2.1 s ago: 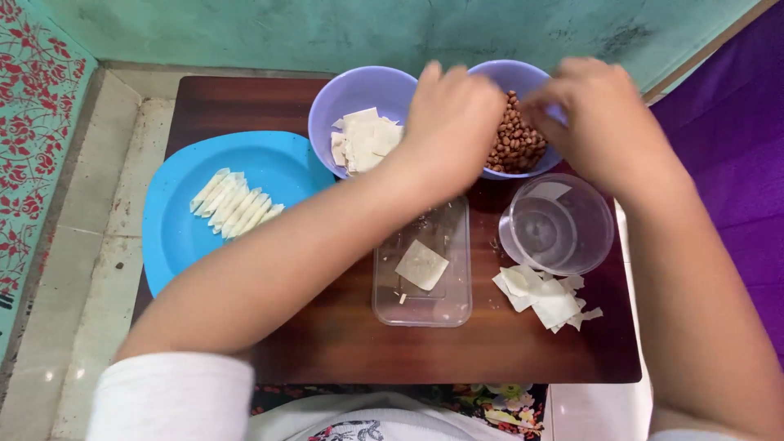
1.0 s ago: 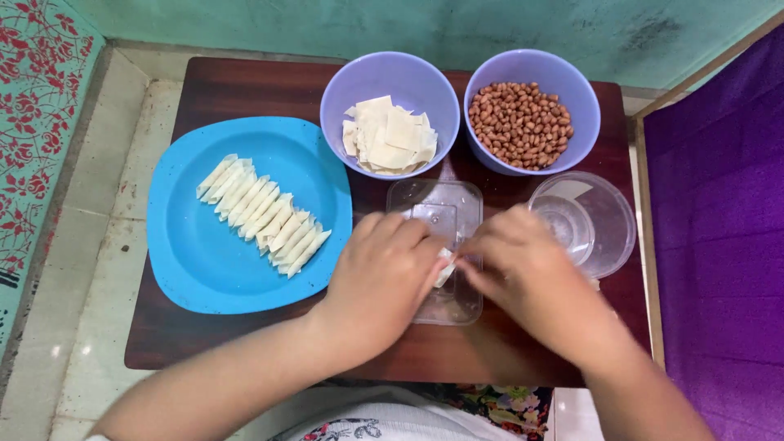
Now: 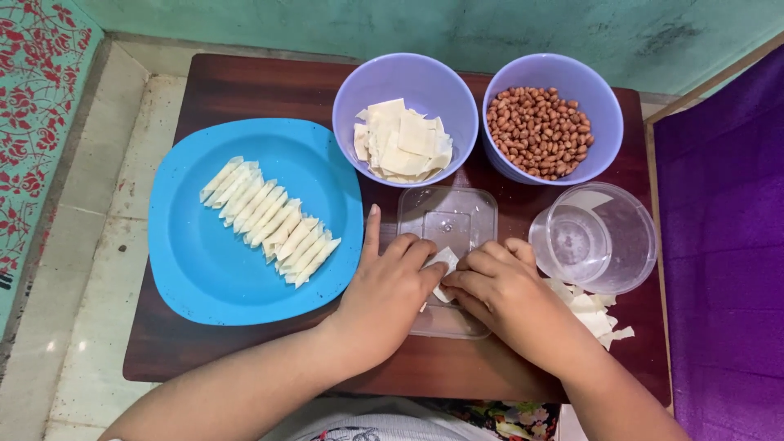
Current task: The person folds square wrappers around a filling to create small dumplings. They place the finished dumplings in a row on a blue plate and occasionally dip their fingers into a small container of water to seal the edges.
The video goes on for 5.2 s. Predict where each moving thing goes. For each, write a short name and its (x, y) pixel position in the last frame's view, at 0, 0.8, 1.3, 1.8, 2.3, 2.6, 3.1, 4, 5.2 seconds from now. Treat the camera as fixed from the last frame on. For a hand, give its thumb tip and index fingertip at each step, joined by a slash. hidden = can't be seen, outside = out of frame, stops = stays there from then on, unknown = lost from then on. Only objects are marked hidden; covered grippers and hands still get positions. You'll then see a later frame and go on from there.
left hand: (423, 288)/(437, 262) (423, 291)/(437, 279) (441, 297)/(438, 281) (444, 285)/(438, 277) (444, 286)/(436, 275) (444, 286)/(437, 268) (443, 278)/(437, 274) (444, 283)/(436, 279) (447, 280)/(439, 269)
right hand: (454, 302)/(446, 284) (457, 313)/(455, 297) (463, 297)/(462, 293) (461, 284)/(461, 278) (460, 280)/(460, 277) (460, 278)/(459, 275) (460, 276)/(458, 273) (459, 291)/(459, 280) (458, 286)/(460, 281)

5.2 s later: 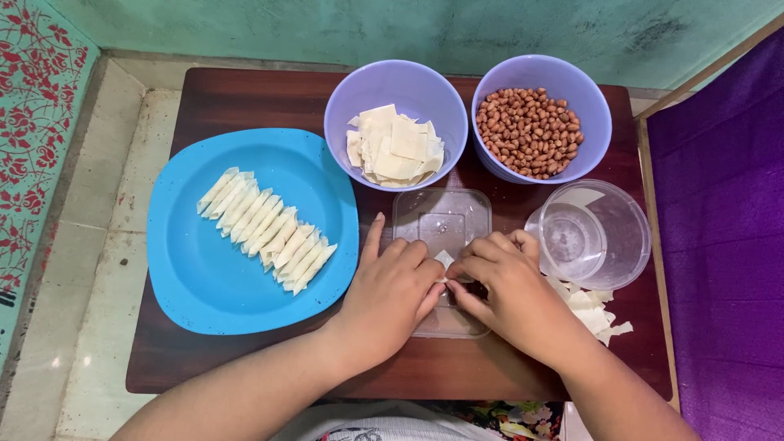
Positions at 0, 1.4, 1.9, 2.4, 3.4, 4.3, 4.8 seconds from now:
right hand: (453, 288)/(455, 283) (587, 233)/(574, 253) (572, 241)/(561, 223) (473, 287)/(447, 259) (474, 273)/(457, 266) (466, 283)/(458, 273) (455, 284)/(456, 278)

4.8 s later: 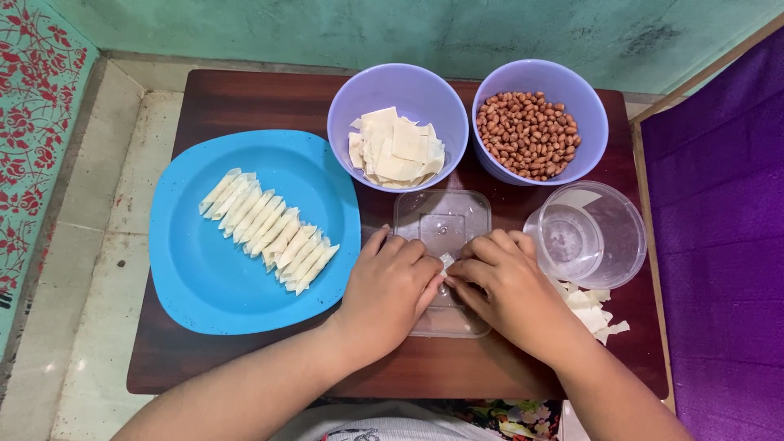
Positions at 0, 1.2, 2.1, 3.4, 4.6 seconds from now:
left hand: (442, 273)/(435, 268) (442, 268)/(438, 260) (440, 263)/(436, 256) (447, 263)/(448, 249) (448, 258)/(451, 251)
right hand: (454, 285)/(455, 279) (456, 274)/(453, 270) (452, 268)/(449, 261) (456, 250)/(453, 243) (454, 253)/(453, 233)

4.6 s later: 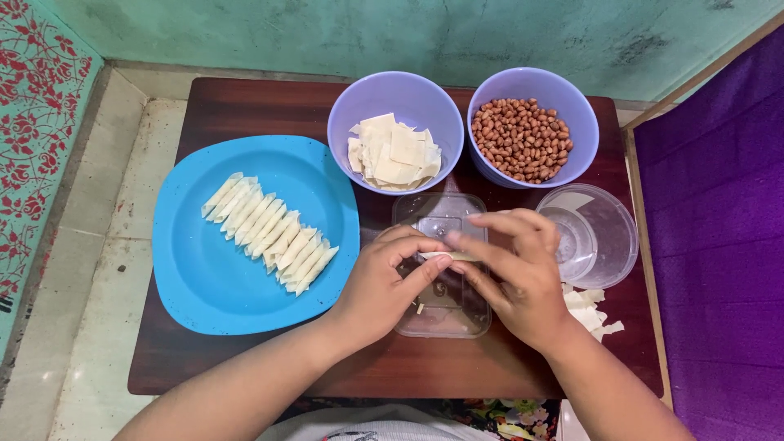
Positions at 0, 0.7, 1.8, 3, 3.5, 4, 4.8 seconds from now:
square white dough wrapper: (446, 256) (453, 257) (455, 261) (456, 263) (455, 255) (397, 246) (226, 198)
left hand: (448, 261)/(451, 254) (450, 262)/(452, 256) (448, 261)/(450, 261) (451, 265)/(448, 265) (444, 270)/(447, 254) (391, 264)/(390, 252) (200, 200)/(201, 196)
right hand: (454, 257)/(453, 237) (458, 258)/(471, 243) (449, 267)/(455, 248) (450, 268)/(454, 254) (454, 267)/(454, 253) (409, 269)/(398, 243) (240, 204)/(233, 198)

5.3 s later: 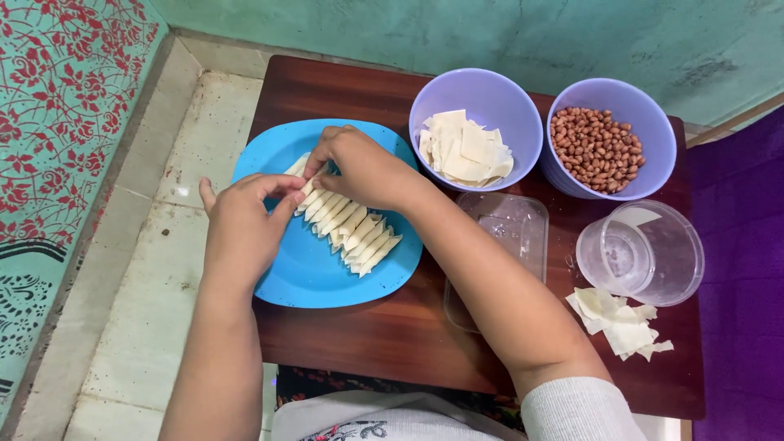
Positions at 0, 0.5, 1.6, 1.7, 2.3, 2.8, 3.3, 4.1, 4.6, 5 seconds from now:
left hand: (296, 195)/(301, 189) (294, 194)/(300, 191) (298, 180)/(298, 173) (307, 179)/(303, 170) (465, 166)/(466, 155) (443, 159)/(449, 154) (466, 173)/(464, 140) (507, 104)/(500, 118) (456, 151)/(446, 158) (459, 152)/(457, 162)
right hand: (318, 180)/(314, 180) (323, 179)/(319, 179) (322, 154)/(318, 149) (332, 110)/(322, 105) (506, 167)/(503, 155) (486, 187)/(494, 176) (511, 149)/(494, 139) (503, 165)/(499, 159) (480, 180)/(491, 170) (482, 174)/(491, 170)

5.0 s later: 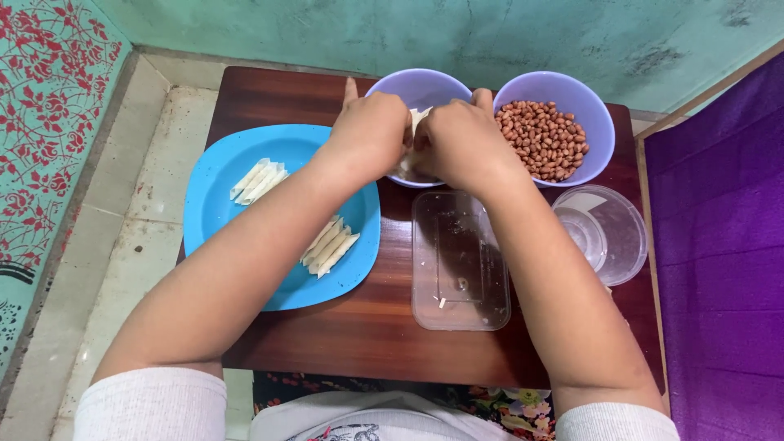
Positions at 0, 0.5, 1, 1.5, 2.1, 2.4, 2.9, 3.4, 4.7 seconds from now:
square white dough wrapper: hidden hidden hidden (424, 107) (416, 153) (414, 147) (450, 194) (451, 273) (454, 269)
left hand: (397, 142)/(396, 151) (387, 143)/(404, 141) (395, 140)/(389, 141) (402, 113)/(401, 107) (395, 162)/(393, 156) (398, 136)/(401, 136) (440, 198)/(442, 200) (435, 310)/(446, 282) (425, 287)/(430, 267)
right hand: (418, 161)/(427, 157) (427, 149)/(430, 152) (420, 152)/(425, 150) (434, 127)/(437, 120) (439, 169)/(428, 160) (431, 159)/(425, 154) (467, 200)/(459, 183) (471, 306)/(469, 285) (455, 292)/(469, 272)

